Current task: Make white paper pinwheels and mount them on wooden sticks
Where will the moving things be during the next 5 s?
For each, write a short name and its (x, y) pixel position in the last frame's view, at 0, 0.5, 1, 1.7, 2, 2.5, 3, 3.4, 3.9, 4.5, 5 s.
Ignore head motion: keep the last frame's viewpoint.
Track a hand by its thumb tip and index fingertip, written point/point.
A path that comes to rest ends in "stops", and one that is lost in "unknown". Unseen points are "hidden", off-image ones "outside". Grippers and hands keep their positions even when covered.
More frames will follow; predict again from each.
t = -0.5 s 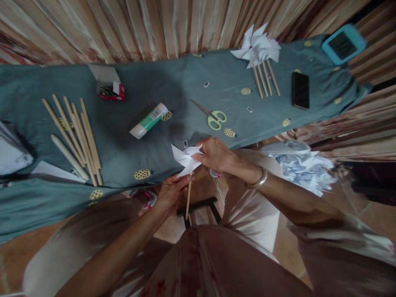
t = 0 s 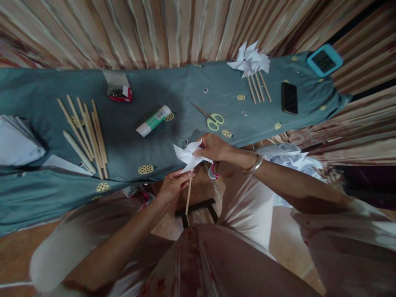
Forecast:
wooden stick: (189, 191) (190, 191) (191, 191) (190, 191) (189, 189) (192, 182) (187, 178) (186, 178) (186, 179) (183, 184) (176, 195)
left hand: (197, 173)/(193, 172) (198, 172)/(195, 171) (198, 172)/(194, 171) (197, 173)/(194, 171) (196, 171)/(193, 172) (197, 171)/(194, 174) (195, 168)/(192, 170) (195, 167)/(191, 172) (195, 168)/(191, 171) (192, 170)/(188, 178) (187, 175)/(185, 179)
right hand: (196, 153)/(196, 154) (195, 154)/(194, 153) (196, 154)/(195, 154) (196, 154)/(195, 154) (194, 152)/(194, 153) (202, 159)/(198, 158) (203, 161)/(201, 159) (203, 159)/(200, 157) (205, 158)/(200, 156) (197, 153)/(200, 157) (186, 157)/(195, 158)

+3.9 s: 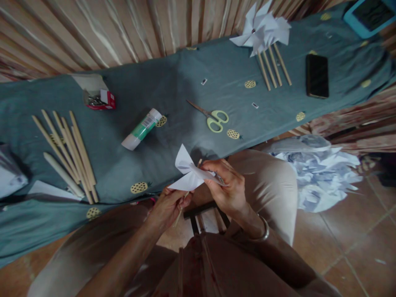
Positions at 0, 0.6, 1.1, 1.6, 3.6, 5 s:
white paper pinwheel: (192, 172) (194, 166) (186, 168) stops
wooden stick: (184, 200) (181, 207) (175, 218) (175, 213) (180, 210) (179, 211)
left hand: (194, 188)/(190, 188) (191, 190)/(188, 197) (186, 194)/(185, 196) (187, 188)/(187, 186) stops
right hand: (205, 174)/(199, 172) (195, 169)/(200, 171) (184, 170)/(195, 170) (189, 167)/(192, 168) (189, 166)/(187, 162) (188, 168)/(187, 161)

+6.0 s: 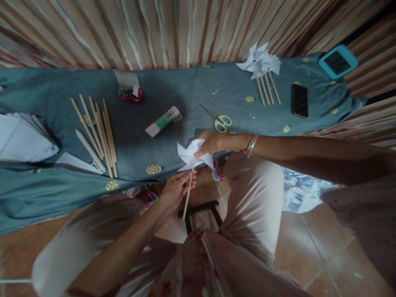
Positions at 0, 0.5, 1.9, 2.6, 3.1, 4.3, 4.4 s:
white paper pinwheel: (194, 154) hidden (200, 112) (196, 107) (192, 101) (183, 94) (183, 93)
wooden stick: (189, 192) (183, 191) (190, 148) (190, 147) (186, 142) (185, 134) (185, 134)
left hand: (197, 172)/(196, 172) (194, 171)/(193, 172) (200, 132)/(197, 138) (198, 129)/(193, 131) (194, 125)/(188, 125) (188, 117)/(184, 116) (189, 117)/(185, 117)

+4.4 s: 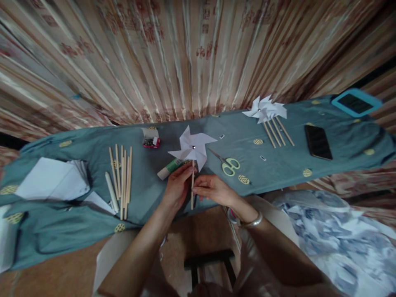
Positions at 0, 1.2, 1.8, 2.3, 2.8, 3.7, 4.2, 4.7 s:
white paper pinwheel: (193, 147) (205, 147) (206, 147) (205, 147) (202, 145) (209, 151) stops
wooden stick: (193, 181) (199, 182) (199, 182) (199, 183) (198, 181) (201, 189) stops
left hand: (196, 168)/(194, 165) (204, 176)/(199, 173) (204, 176)/(200, 173) (204, 176)/(200, 173) (202, 174)/(198, 171) (208, 182)/(203, 177) stops
right hand: (189, 192)/(194, 192) (217, 157)/(215, 160) (214, 158)/(214, 161) (212, 161)/(211, 163) (217, 158)/(213, 164) (232, 140)/(222, 149) (224, 143)/(224, 150) (223, 145)/(223, 153)

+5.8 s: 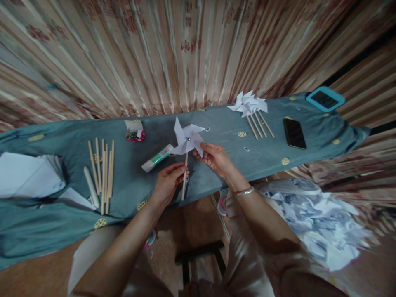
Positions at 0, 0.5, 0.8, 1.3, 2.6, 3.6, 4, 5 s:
right hand: (198, 143)/(197, 149) (194, 149)/(194, 155) (192, 151)/(191, 158) (214, 135)/(211, 143) (205, 138)/(206, 142) (203, 140)/(206, 146) (200, 141)/(204, 148) (197, 144)/(199, 150)

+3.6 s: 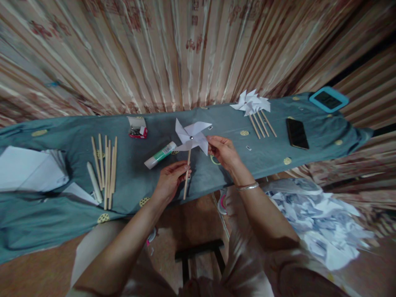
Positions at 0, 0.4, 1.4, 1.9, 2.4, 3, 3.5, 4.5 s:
right hand: (206, 137)/(209, 144) (204, 138)/(207, 146) (201, 141)/(202, 147) (198, 143)/(200, 149) (195, 146)/(195, 150) (209, 129)/(201, 141) (207, 132)/(206, 140) (202, 140)/(205, 144)

